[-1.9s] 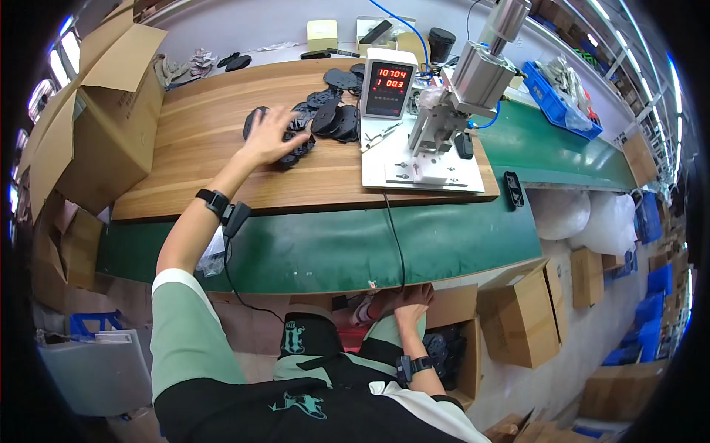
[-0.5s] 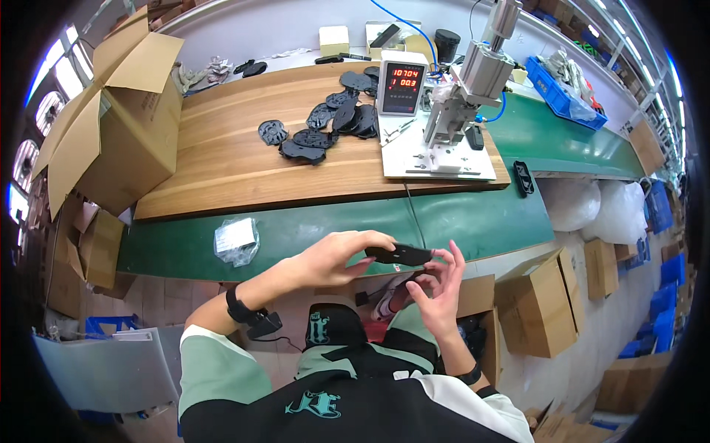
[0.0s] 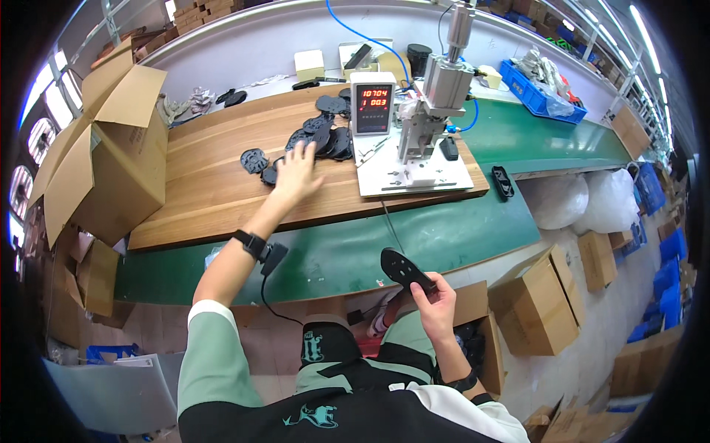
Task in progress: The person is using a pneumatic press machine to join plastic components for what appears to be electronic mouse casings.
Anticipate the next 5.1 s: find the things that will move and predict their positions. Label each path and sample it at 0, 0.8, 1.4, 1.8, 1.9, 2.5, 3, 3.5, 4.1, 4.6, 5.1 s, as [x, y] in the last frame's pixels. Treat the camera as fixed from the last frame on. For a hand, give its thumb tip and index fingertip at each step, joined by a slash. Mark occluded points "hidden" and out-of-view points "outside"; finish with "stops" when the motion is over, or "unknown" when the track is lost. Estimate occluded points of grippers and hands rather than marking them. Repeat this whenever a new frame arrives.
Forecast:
black oval plastic mouse base plate: [406, 272] [424, 174] [421, 173] [419, 176] [418, 172] [420, 175] [420, 176] [421, 174] [420, 172] [427, 238] [426, 240]
black oval plastic mouse base plate: [306, 177] [331, 192] [330, 192] [329, 195] [330, 194] [331, 195] [330, 195] [333, 192] [336, 176] [423, 175] [424, 169]
left hand: [321, 177]/[312, 144] [330, 214]/[328, 192] [332, 216]/[333, 193] [331, 217]/[333, 196] [332, 214]/[334, 193] [329, 212]/[332, 193] [328, 214]/[332, 195] [329, 210]/[336, 191] [330, 200]/[339, 178] [414, 195]/[432, 179] [419, 188]/[427, 164]
right hand: [411, 285]/[413, 280] [432, 190]/[429, 177] [433, 193]/[426, 175] [430, 193]/[421, 173] [431, 191]/[422, 170] [428, 191]/[420, 171] [430, 192]/[421, 172] [433, 191]/[422, 171] [433, 188]/[421, 169] [429, 260]/[426, 237] [433, 214]/[437, 183]

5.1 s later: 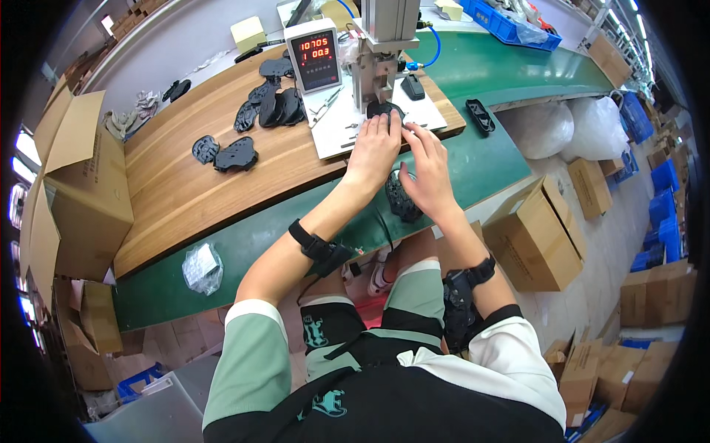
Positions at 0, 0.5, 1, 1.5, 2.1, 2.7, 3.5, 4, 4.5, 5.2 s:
black oval plastic mouse base plate: [385, 119] [376, 123] [380, 124] [384, 125] [385, 121] [375, 121] [427, 181] [433, 186] [425, 191] [425, 191]
black oval plastic mouse base plate: [235, 154] [235, 154] [240, 154] [238, 153] [279, 158] [286, 169] [353, 144] [384, 121] [383, 114] [393, 123]
black oval plastic mouse base plate: hidden hidden hidden hidden [232, 153] [232, 153] [232, 153] [232, 153] [232, 153] [247, 150]
left hand: [386, 138]/[391, 110] [358, 152]/[371, 118] [256, 161]/[242, 143] [261, 164]/[260, 156] [287, 178]/[286, 164] [295, 192]/[294, 161] [345, 171]/[366, 150] [382, 146]/[397, 123] [384, 140]/[393, 109] [275, 161]/[263, 143]
right hand: [406, 166]/[404, 131] [400, 137]/[385, 120] [403, 141]/[386, 122] [394, 138]/[384, 124] [387, 136]/[379, 123] [385, 142]/[376, 128] [434, 198]/[429, 177] [430, 187]/[427, 169] [403, 141]/[396, 119] [411, 142]/[393, 121]

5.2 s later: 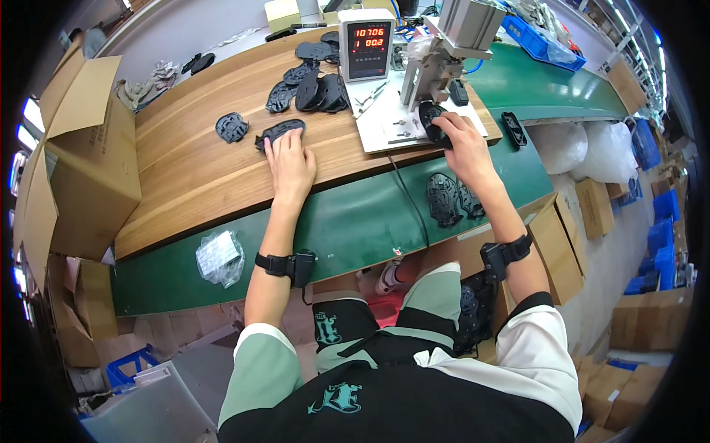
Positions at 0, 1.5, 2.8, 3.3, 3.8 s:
black oval plastic mouse base plate: [435, 124] [431, 123] [432, 191] stops
black oval plastic mouse base plate: [281, 133] [329, 149] [326, 148] [423, 128] [429, 123]
black oval plastic mouse base plate: [232, 127] [232, 127] [277, 130] [276, 130] [287, 138]
left hand: [304, 148]/[292, 127] [319, 143]/[311, 133] [275, 133]/[271, 128] [281, 136]/[272, 125] [290, 149]/[288, 133]
right hand: [450, 145]/[436, 122] [450, 147]/[431, 123] [321, 187]/[317, 150] [439, 146]/[432, 130] [445, 139]/[431, 121]

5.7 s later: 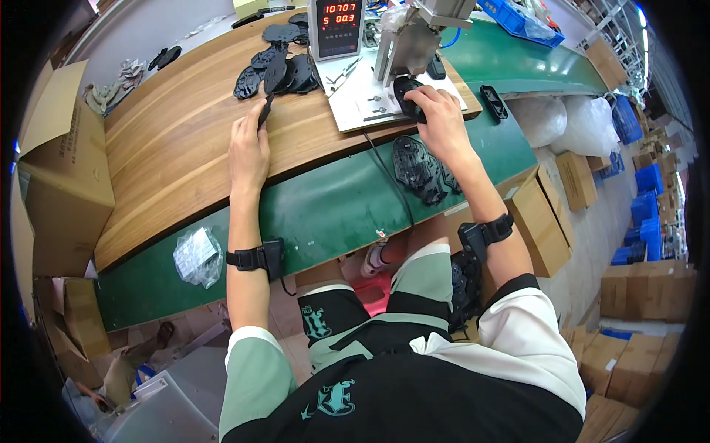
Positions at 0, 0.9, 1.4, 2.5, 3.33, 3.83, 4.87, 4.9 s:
black oval plastic mouse base plate: [409, 97] [460, 129] [439, 159] stops
black oval plastic mouse base plate: [265, 112] [412, 99] [412, 95] [410, 100] [413, 98] [466, 77] [440, 61] [440, 60]
left hand: [262, 128]/[263, 100] [403, 128]/[423, 108] [405, 119]/[421, 96] [308, 122]/[309, 103] [314, 127]/[318, 114] [311, 132]/[311, 119] stops
right hand: [426, 118]/[410, 96] [462, 150]/[459, 131] [434, 156]/[441, 124] [425, 115]/[415, 95] [429, 116]/[420, 96] [461, 61]/[468, 57] [421, 64]/[448, 45] [422, 64]/[449, 45]

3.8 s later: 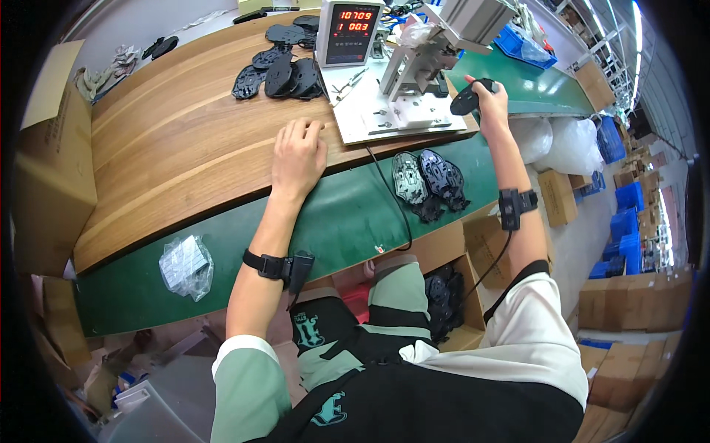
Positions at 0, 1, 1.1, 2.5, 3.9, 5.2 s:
black oval plastic mouse base plate: [443, 177] [443, 177] [443, 177] [443, 177] [405, 147] [437, 76]
black oval plastic mouse base plate: [472, 96] [447, 78] [447, 77] [480, 111] [485, 169] [485, 169]
left hand: [317, 139]/[317, 125] [317, 140]/[320, 128] [317, 140]/[320, 128] [309, 137]/[312, 129] [381, 169]/[386, 166] [323, 142]/[329, 148]
right hand: [470, 81]/[476, 78] [429, 79]/[457, 63] [430, 79]/[457, 63] [464, 119]/[485, 104] [415, 162]/[429, 135] [418, 80]/[443, 64]

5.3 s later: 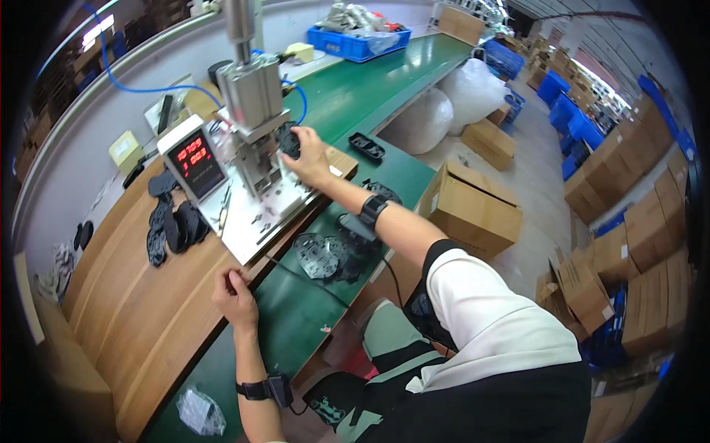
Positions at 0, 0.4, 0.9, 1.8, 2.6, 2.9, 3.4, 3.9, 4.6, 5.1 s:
black oval plastic mouse base plate: [363, 236] [363, 236] [363, 236] [363, 236] [374, 247] [381, 205] [382, 231] [400, 245] [459, 307] hidden
black oval plastic mouse base plate: [318, 256] [318, 256] [318, 256] [318, 256] [325, 259] [337, 271] [389, 299] [401, 319] [432, 300] hidden
black oval plastic mouse base plate: [290, 142] [285, 141] [286, 141] [371, 191] [382, 196] [379, 199] [376, 204] [387, 218] [473, 304] hidden
black oval plastic mouse base plate: [382, 192] [382, 192] [382, 192] hidden hidden hidden [371, 204] [382, 217] [472, 306] hidden
left hand: [230, 271]/[238, 272] [231, 267]/[239, 268] [232, 266]/[240, 267] [242, 261]/[247, 261] [346, 293]/[347, 262] [349, 305]/[358, 277] [381, 323]/[400, 298] [394, 339]/[404, 314] [446, 306]/[440, 294] [362, 345]/[363, 329]
right hand: [280, 156]/[292, 128] [282, 157]/[295, 125] [282, 156]/[295, 124] [365, 216]/[369, 191] [386, 252]/[368, 243] [390, 218]/[375, 204] [387, 236]/[373, 225] [402, 234]/[387, 231] [465, 308]/[468, 308] [448, 294]/[449, 286]

